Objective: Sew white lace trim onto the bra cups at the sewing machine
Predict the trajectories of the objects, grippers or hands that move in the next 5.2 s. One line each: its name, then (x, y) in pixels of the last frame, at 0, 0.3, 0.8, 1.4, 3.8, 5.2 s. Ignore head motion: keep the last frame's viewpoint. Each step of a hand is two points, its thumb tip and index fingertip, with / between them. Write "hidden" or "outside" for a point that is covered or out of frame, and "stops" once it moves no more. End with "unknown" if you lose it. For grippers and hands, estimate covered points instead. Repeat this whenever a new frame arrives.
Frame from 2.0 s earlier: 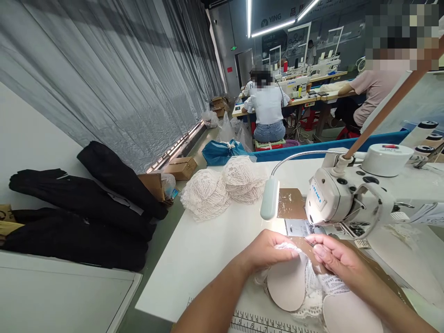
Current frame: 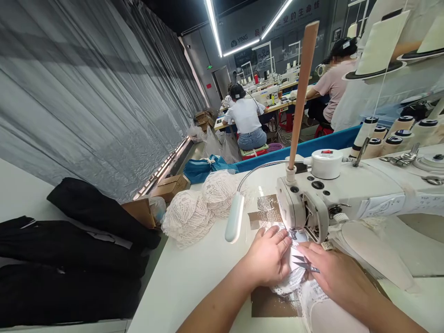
beige bra cups with white lace trim: (302, 282) (299, 279) (296, 275) (295, 273) (203, 299) hidden
small metal thread scissors: (307, 265) (307, 266) (307, 268) (306, 267) hidden outside
left hand: (288, 265)/(293, 240) (285, 259)/(292, 237) (297, 268)/(299, 250) (292, 260)/(296, 245) (175, 305)/(180, 304) outside/(370, 332)

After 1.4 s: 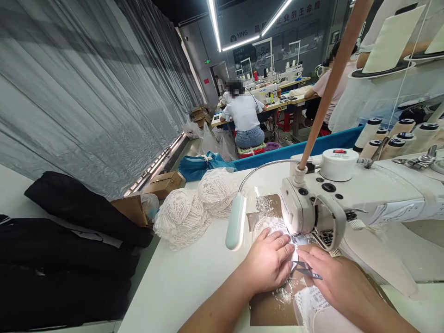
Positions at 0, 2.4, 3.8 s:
beige bra cups with white lace trim: (296, 277) (198, 309) hidden
small metal thread scissors: (307, 271) hidden outside
left hand: (293, 265)/(297, 248) (166, 317)/(172, 315) outside

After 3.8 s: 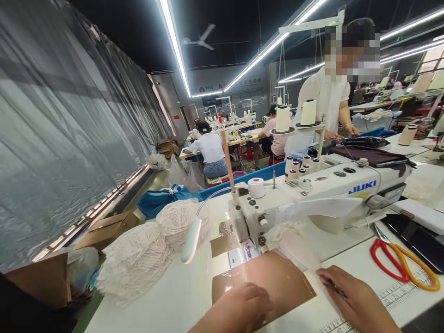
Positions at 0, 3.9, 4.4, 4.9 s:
small metal thread scissors: (335, 288) (324, 263) stops
left hand: (282, 328)/(294, 313) outside outside outside
right hand: (323, 286)/(315, 276) outside outside unknown

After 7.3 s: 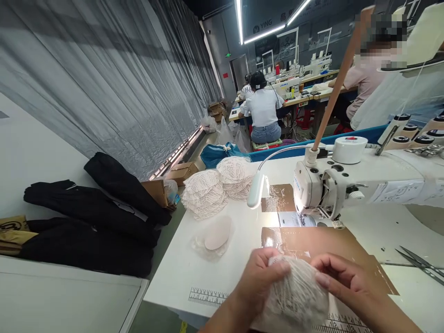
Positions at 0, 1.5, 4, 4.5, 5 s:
white lace bra cup: (295, 296) (287, 230) hidden hidden hidden
left hand: (287, 263)/(277, 269) (298, 228)/(304, 225) (281, 315)/(274, 259) (293, 326)/(304, 286) (296, 321)/(302, 291)
right hand: (317, 273)/(318, 277) (330, 244)/(303, 228) unknown

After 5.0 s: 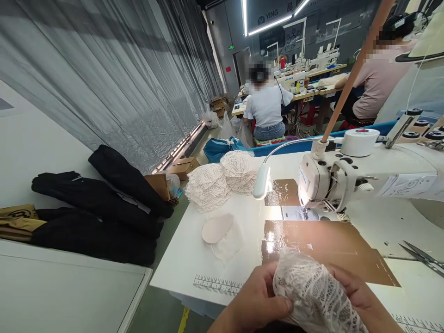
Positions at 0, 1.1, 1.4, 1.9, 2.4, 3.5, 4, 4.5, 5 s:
white lace bra cup: (316, 294) (304, 284) (303, 297) (303, 300) (309, 300) (267, 213) (286, 227) (288, 222) (286, 220)
left hand: (300, 306)/(305, 279) (264, 261)/(276, 260) (302, 320)/(289, 262) (309, 304)/(304, 297) (309, 285)/(298, 294) (271, 215)/(271, 226) (313, 240)/(309, 243) (305, 226)/(308, 222) (302, 221)/(305, 218)
right hand: (315, 301)/(313, 294) (323, 268)/(324, 279) (311, 292)/(304, 294) (307, 276)/(315, 297) (307, 274)/(305, 276) (345, 248)/(333, 240) (324, 243)/(316, 248) (330, 235)/(306, 224) (330, 238)/(306, 227)

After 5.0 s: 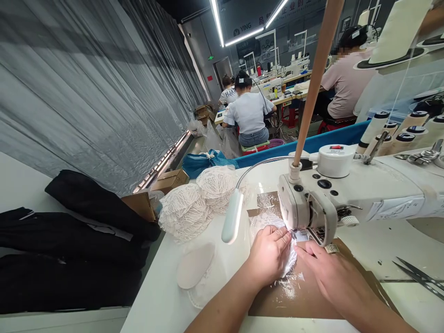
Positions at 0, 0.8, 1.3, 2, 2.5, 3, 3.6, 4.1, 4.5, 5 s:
white lace bra cup: (275, 245) (289, 287) (294, 313) (292, 307) (296, 292) (286, 277) (281, 270) (280, 272) (282, 271) (280, 268)
left hand: (291, 247)/(294, 241) (284, 302)/(303, 303) (284, 268)/(290, 265) (271, 242)/(276, 242) (296, 271)/(298, 250) (290, 260)/(294, 237) (291, 271)/(290, 273) (287, 269)/(288, 272) (291, 280)/(297, 272) (294, 284)/(307, 275)
right hand: (323, 264)/(297, 251) (315, 263)/(298, 256) (312, 278)/(307, 284) (313, 274)/(311, 284) (318, 261)/(300, 256) (317, 255)/(297, 247) (322, 261)/(306, 258) (317, 271)/(299, 259) (326, 286)/(314, 288) (328, 290)/(316, 290)

